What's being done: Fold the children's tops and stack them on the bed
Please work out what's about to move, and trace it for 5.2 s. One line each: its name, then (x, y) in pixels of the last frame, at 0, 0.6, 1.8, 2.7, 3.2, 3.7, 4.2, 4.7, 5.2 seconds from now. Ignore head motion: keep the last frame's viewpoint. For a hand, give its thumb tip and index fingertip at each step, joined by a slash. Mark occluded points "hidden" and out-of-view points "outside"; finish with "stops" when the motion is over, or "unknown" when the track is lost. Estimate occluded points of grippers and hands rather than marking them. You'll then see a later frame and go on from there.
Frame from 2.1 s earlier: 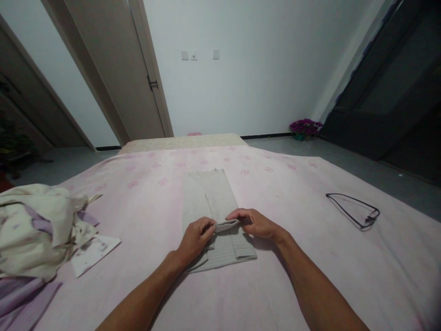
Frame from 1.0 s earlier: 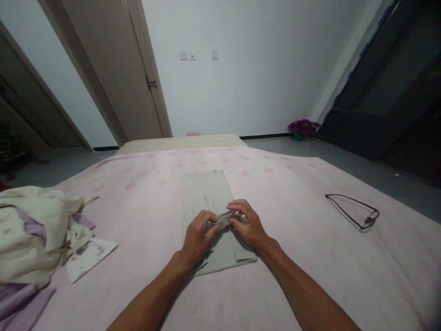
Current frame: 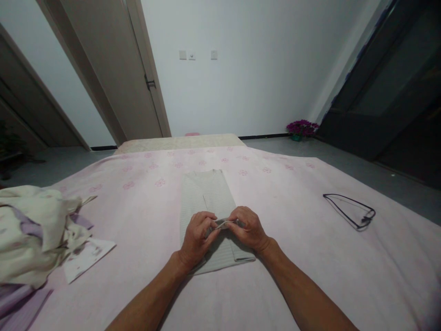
light grey ribbed top: (212, 211) (212, 211) (211, 211) (211, 213) (209, 212) (210, 214) (207, 218) (207, 218) (207, 215)
left hand: (218, 228)/(216, 230) (217, 227)/(213, 230) (217, 226)/(220, 219) (218, 233)/(220, 234) (222, 244)/(227, 245) (225, 264)/(231, 257) (178, 201)/(181, 196) (184, 180)/(181, 171) (188, 179)/(189, 173)
right hand: (227, 222)/(231, 225) (227, 222)/(232, 225) (228, 222)/(228, 223) (229, 185)/(227, 176) (216, 184)/(216, 175) (214, 184)/(216, 175) (210, 217)/(207, 201) (213, 219)/(208, 205) (213, 219)/(209, 205)

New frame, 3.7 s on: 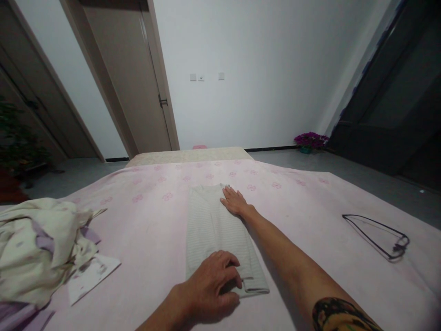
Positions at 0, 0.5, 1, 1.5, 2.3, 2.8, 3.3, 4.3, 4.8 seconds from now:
light grey ribbed top: (217, 233) (214, 238) (214, 238) (213, 233) (218, 240) (218, 240) (218, 240) (214, 211) (213, 212)
left hand: (234, 295)/(240, 287) (184, 217)/(188, 212) (190, 194)/(188, 185) (194, 193)/(196, 187) (205, 211)/(207, 202) (186, 262)/(197, 258) (189, 263)/(199, 262) (192, 218)/(194, 218) (195, 223)/(195, 208)
right hand: (221, 199)/(223, 190) (217, 236)/(214, 219) (220, 239)/(215, 222) (220, 239)/(215, 223) (228, 233)/(222, 225) (252, 252)/(242, 249) (250, 254)/(240, 245) (236, 207)/(234, 213) (235, 215)/(233, 201)

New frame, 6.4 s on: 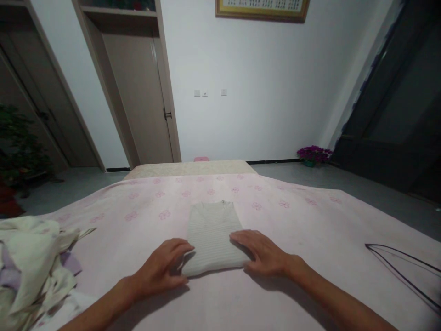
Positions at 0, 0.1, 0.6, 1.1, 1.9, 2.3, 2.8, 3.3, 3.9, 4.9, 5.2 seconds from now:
light grey ribbed top: (214, 236) (215, 237) (214, 282) (209, 251) (210, 252) (210, 252) (211, 253) (212, 253) (213, 252) (224, 249) (225, 257)
left hand: (182, 267)/(193, 248) (178, 275)/(195, 256) (163, 309)/(176, 292) (182, 236)/(184, 234) (203, 254)/(201, 234) (183, 243)/(180, 231) (187, 245)/(184, 245) (174, 264)/(184, 258) (182, 245)/(179, 233) (200, 267)/(208, 260) (221, 294)/(230, 294)
right hand: (247, 258)/(232, 235) (252, 265)/(232, 244) (270, 317)/(250, 296) (235, 233)/(235, 225) (223, 245)/(223, 226) (233, 244)/(234, 228) (235, 243)/(237, 242) (252, 254)/(244, 254) (245, 240)/(245, 227) unknown

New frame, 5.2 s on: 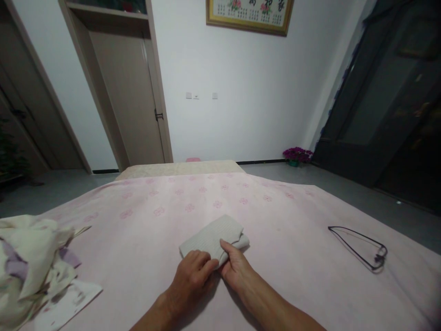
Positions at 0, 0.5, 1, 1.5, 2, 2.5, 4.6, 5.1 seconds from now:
light grey ribbed top: (214, 240) (243, 193) stops
bunch of cream patterned clothes: (29, 269) (29, 269) (29, 269) (29, 269) (29, 269) (29, 269) outside (108, 244)
left hand: (211, 267)/(218, 266) (194, 251)/(199, 243) (194, 252)/(201, 245) (194, 252)/(201, 245) (193, 253)/(201, 246) (191, 251)/(198, 247) outside (60, 199)/(57, 203)
right hand: (222, 237)/(222, 235) (246, 191)/(248, 187) (245, 183)/(244, 185) (237, 198)/(237, 195) (233, 203)/(234, 194) (212, 237)/(212, 224) (215, 237)/(213, 228) (216, 237)/(213, 228)

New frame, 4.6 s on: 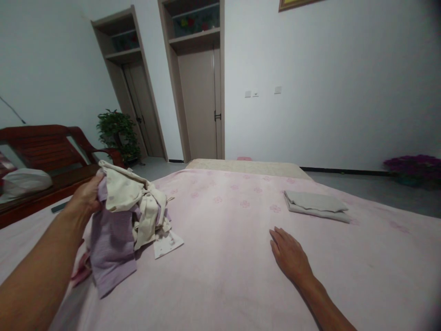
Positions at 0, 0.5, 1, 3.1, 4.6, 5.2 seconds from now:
lilac long-sleeved top: (112, 244) (158, 230) (225, 207) (293, 258) (260, 280) (259, 243)
bunch of cream patterned clothes: (136, 202) (193, 215) (193, 215) hidden (143, 218) (143, 218)
left hand: (109, 170)/(110, 177) (173, 176)/(170, 179) (218, 166)/(220, 165) unknown
right hand: (274, 242)/(271, 233) (275, 243)/(271, 233) (293, 235)/(286, 227) (313, 244)/(309, 234) (315, 277)/(305, 256) (381, 282)/(351, 243)

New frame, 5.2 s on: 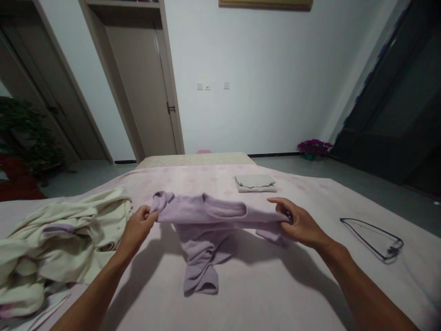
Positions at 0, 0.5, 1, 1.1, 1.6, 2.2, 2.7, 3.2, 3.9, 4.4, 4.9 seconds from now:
lilac long-sleeved top: (210, 225) (214, 243) (219, 237) (219, 237) (221, 225) (222, 251) (216, 246) (219, 246) stops
left hand: (158, 214)/(154, 219) (170, 238)/(177, 228) (180, 225)/(179, 223) (187, 231)/(190, 224) (163, 209)/(158, 210) (168, 190)/(164, 187) (176, 199)/(176, 194) (209, 215)/(208, 204) stops
right hand: (284, 225)/(270, 205) (268, 242)/(259, 239) (274, 202)/(269, 199) (273, 202)/(268, 199) (286, 200)/(279, 199) (266, 183)/(266, 189) (248, 191)/(250, 195) (279, 221)/(283, 223) (299, 209)/(303, 214) (300, 200)/(300, 197) (249, 212)/(247, 202)

